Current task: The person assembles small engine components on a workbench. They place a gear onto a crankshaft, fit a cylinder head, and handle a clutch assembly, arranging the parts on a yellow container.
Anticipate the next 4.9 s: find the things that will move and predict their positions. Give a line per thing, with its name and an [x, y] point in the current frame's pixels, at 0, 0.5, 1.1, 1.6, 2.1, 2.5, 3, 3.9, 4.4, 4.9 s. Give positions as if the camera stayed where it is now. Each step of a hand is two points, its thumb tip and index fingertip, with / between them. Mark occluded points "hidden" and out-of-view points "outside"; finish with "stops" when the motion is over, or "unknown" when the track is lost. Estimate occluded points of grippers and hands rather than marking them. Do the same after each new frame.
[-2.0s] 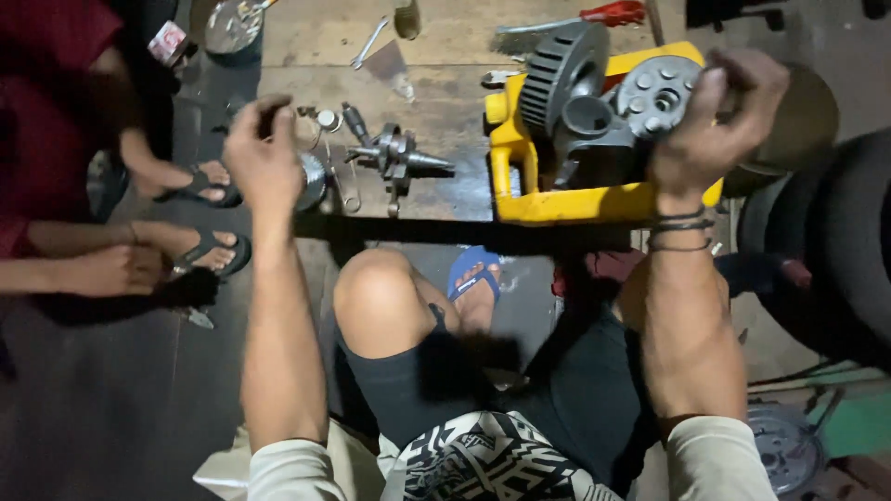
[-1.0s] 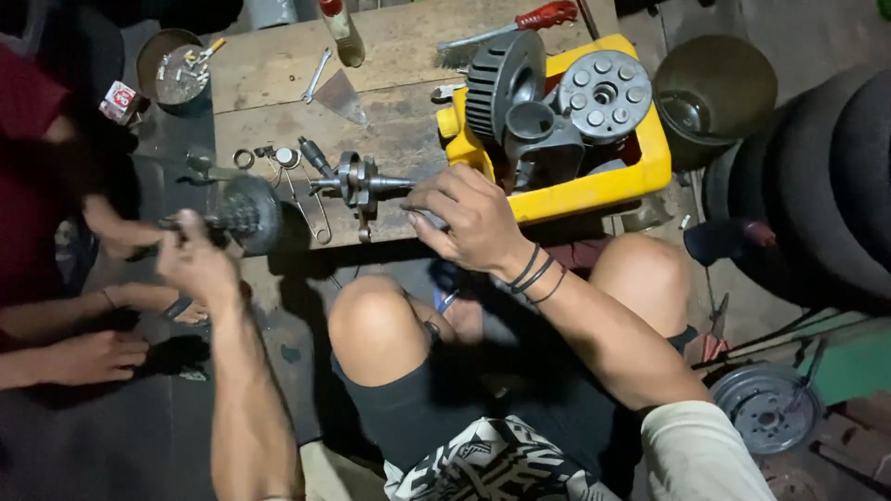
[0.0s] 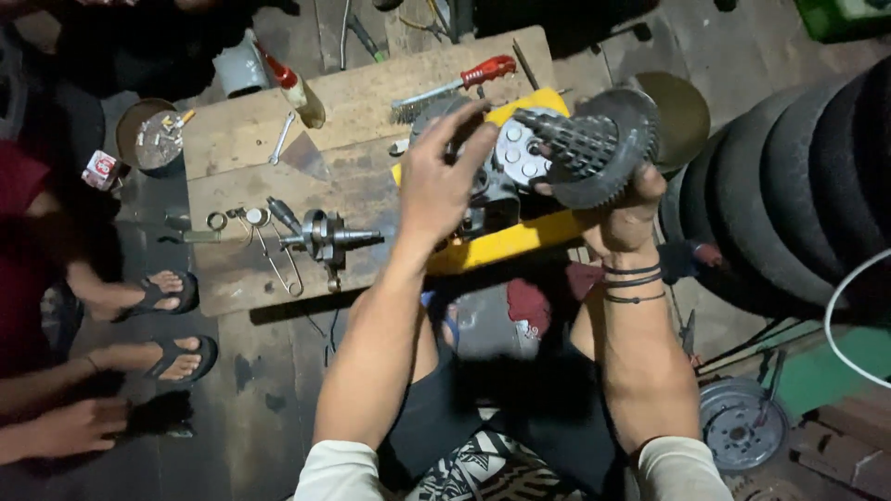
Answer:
large steel gear with stepped gear shaft: [596, 147] [596, 125] [570, 124] [571, 155] [572, 157] [586, 158] [598, 157] [596, 154] [595, 156] [575, 164]
left hand: [492, 129]/[487, 103] [480, 218]/[473, 186] [469, 221]/[467, 208] [504, 190]/[491, 152] [519, 185]/[515, 159] [504, 169]/[493, 166] [509, 181]/[497, 144] [518, 185]/[504, 135] [512, 176]/[504, 139] [504, 165]/[510, 150]
right hand: [650, 164]/[587, 104] [647, 126]/[592, 97] [603, 129]/[566, 94] [621, 167]/[588, 76] [652, 156]/[592, 89] [635, 192]/[632, 113] [625, 197]/[694, 89] [618, 196]/[693, 83] [611, 205]/[690, 88] [576, 212]/[687, 103]

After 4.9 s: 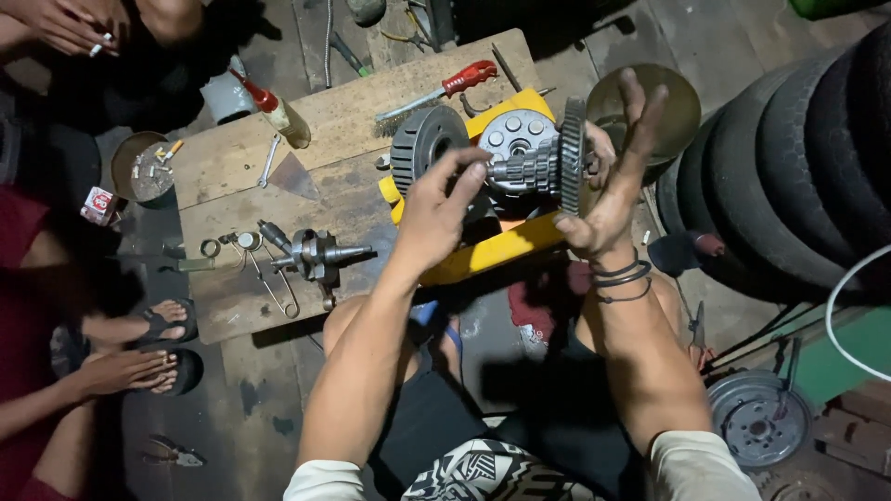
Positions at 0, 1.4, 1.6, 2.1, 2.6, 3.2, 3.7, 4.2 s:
large steel gear with stepped gear shaft: [551, 167] [535, 184] [538, 184] [545, 181] [550, 184] [550, 180] [521, 195] [503, 208]
left hand: [482, 173]/[488, 156] [484, 193]/[477, 168] [485, 195]/[481, 153] [482, 193]/[481, 165] [467, 196]/[484, 156] [481, 190]/[480, 161] [499, 193]/[494, 164] [506, 209]/[499, 180]
right hand: [558, 216]/[660, 95] [496, 252]/[613, 141] [498, 252]/[614, 143] [509, 241]/[629, 136] [516, 249]/[637, 146] [519, 244]/[634, 139] [491, 251]/[555, 161] [469, 271]/[513, 183]

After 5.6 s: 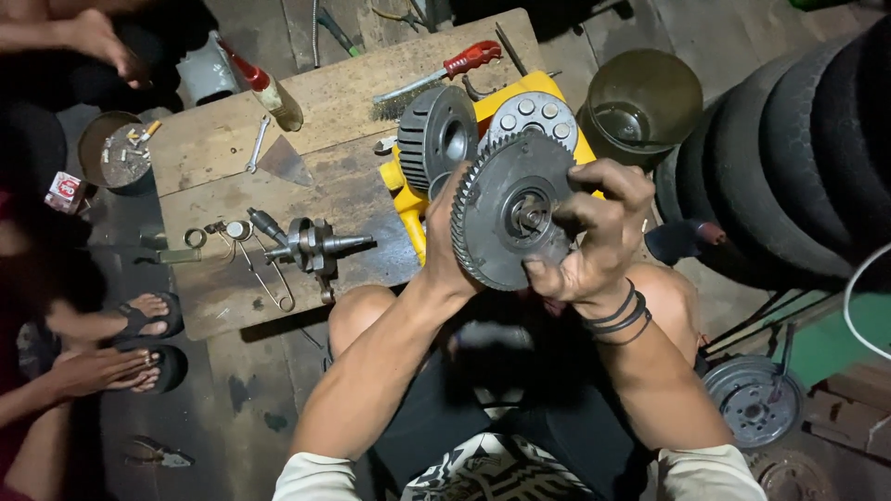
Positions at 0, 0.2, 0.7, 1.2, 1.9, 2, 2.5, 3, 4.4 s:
large steel gear with stepped gear shaft: [512, 210] [529, 208] [576, 209] [575, 206] [575, 198] [570, 193] [566, 171] [555, 162] [560, 184]
small grey piece of sandpaper: [551, 246] [566, 241] [614, 246] [615, 241] [615, 231] [612, 224] [608, 194] hidden hidden
left hand: [535, 210]/[503, 189] [549, 203]/[517, 185] [592, 199]/[563, 189] [589, 198]/[566, 186] [597, 193]/[572, 180] [598, 190]/[573, 177] [600, 164]/[574, 155] [593, 165]/[568, 158] [569, 185]/[548, 169]
right hand: [528, 270]/[563, 212] [541, 265]/[579, 202] [598, 263]/[626, 219] [604, 254]/[626, 213] [599, 241]/[622, 204] [591, 236]/[622, 194] [602, 191]/[610, 177] [666, 158]/[667, 160] [597, 176]/[598, 175]

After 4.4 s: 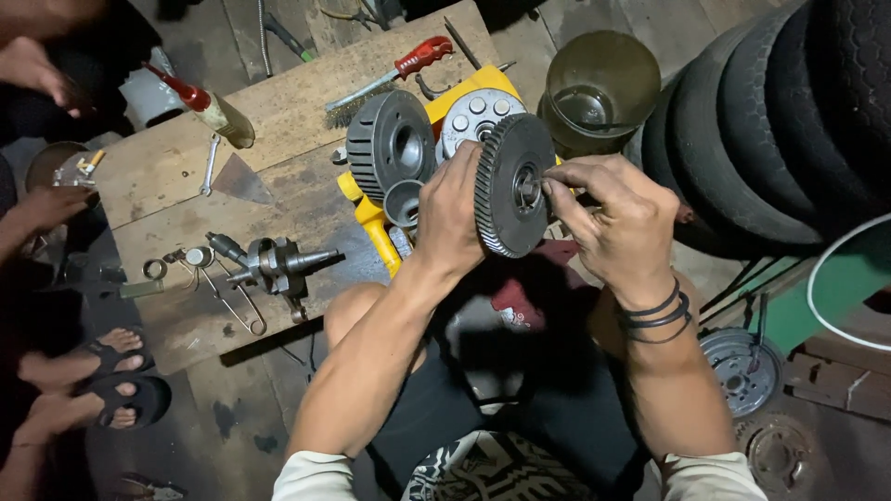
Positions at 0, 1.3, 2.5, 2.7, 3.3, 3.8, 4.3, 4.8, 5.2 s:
large steel gear with stepped gear shaft: [512, 185] [510, 186] [499, 174] [494, 173] [490, 169] [506, 181] [487, 183] [472, 170] [468, 166]
left hand: [521, 185]/[499, 170] [529, 192]/[504, 173] [525, 185]/[502, 149] [520, 181]/[494, 146] [518, 172]/[490, 141] [524, 192]/[490, 153] [502, 181]/[479, 164] [499, 169]/[478, 158] [489, 166]/[472, 159]
right hand: [548, 173]/[549, 173] [548, 184]/[544, 181] [556, 183]/[549, 162] [550, 187]/[533, 172] [570, 170]/[589, 169] [580, 195]/[580, 141] [556, 199]/[555, 161] [568, 213]/[549, 198] [551, 221]/[539, 197]

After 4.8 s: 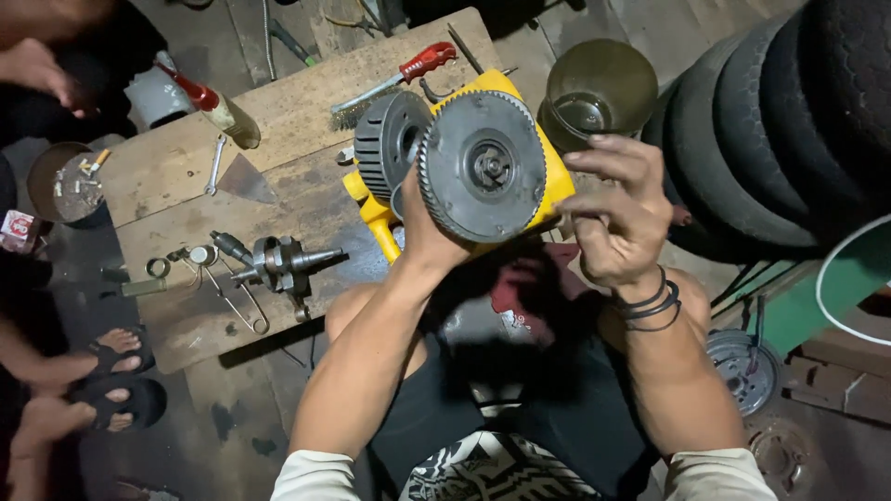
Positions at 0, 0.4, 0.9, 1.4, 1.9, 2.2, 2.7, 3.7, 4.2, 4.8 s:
large steel gear with stepped gear shaft: [482, 166] [477, 163] [474, 160] [457, 150] [486, 170] [502, 184] [498, 180] [497, 185] stops
left hand: [509, 165]/[487, 154] [498, 162]/[480, 156] [486, 167]/[474, 164] [477, 157]/[472, 162] [501, 169]/[487, 155] [521, 182]/[498, 158] [523, 185]/[498, 162] [521, 204]/[494, 153] stops
right hand: [574, 208]/[556, 195] [558, 216]/[546, 193] [536, 261]/[528, 222] [507, 249]/[506, 204] [541, 210]/[549, 153] [495, 277]/[537, 178] [493, 262]/[534, 177] [483, 263]/[532, 181] [487, 260]/[529, 193] [487, 256]/[533, 192]

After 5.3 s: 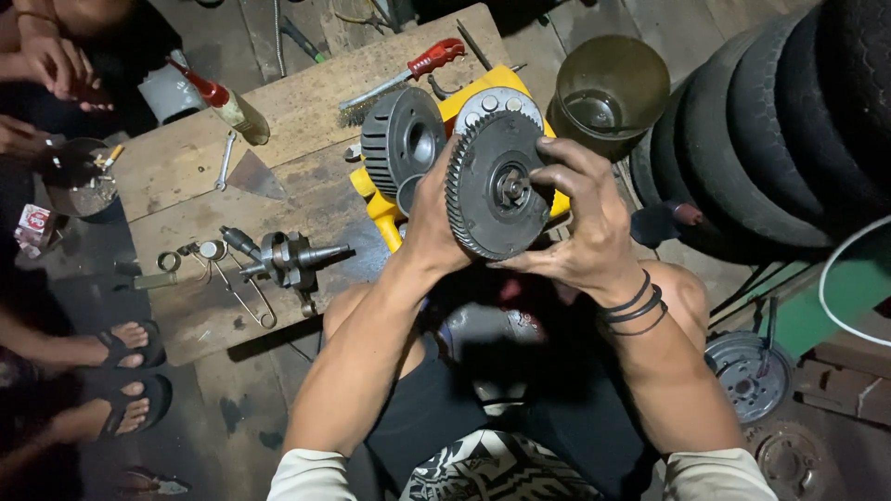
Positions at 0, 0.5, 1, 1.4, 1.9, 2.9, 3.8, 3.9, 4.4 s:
large steel gear with stepped gear shaft: [500, 185] [494, 180] [500, 185] [500, 192] [507, 203] [493, 191] [508, 193] [509, 195] [502, 191]
left hand: [527, 198]/[500, 152] [518, 196]/[489, 153] [488, 171]/[484, 160] [476, 188]/[485, 159] [479, 201]/[496, 161] [495, 193]/[479, 165] [516, 191]/[497, 171] stops
right hand: [488, 262]/[537, 176] [488, 246]/[538, 170] [504, 243]/[538, 170] [503, 245]/[538, 169] [520, 253]/[544, 188] [506, 247]/[536, 179] [511, 253]/[544, 184] [513, 251]/[546, 184] [502, 256]/[538, 183]

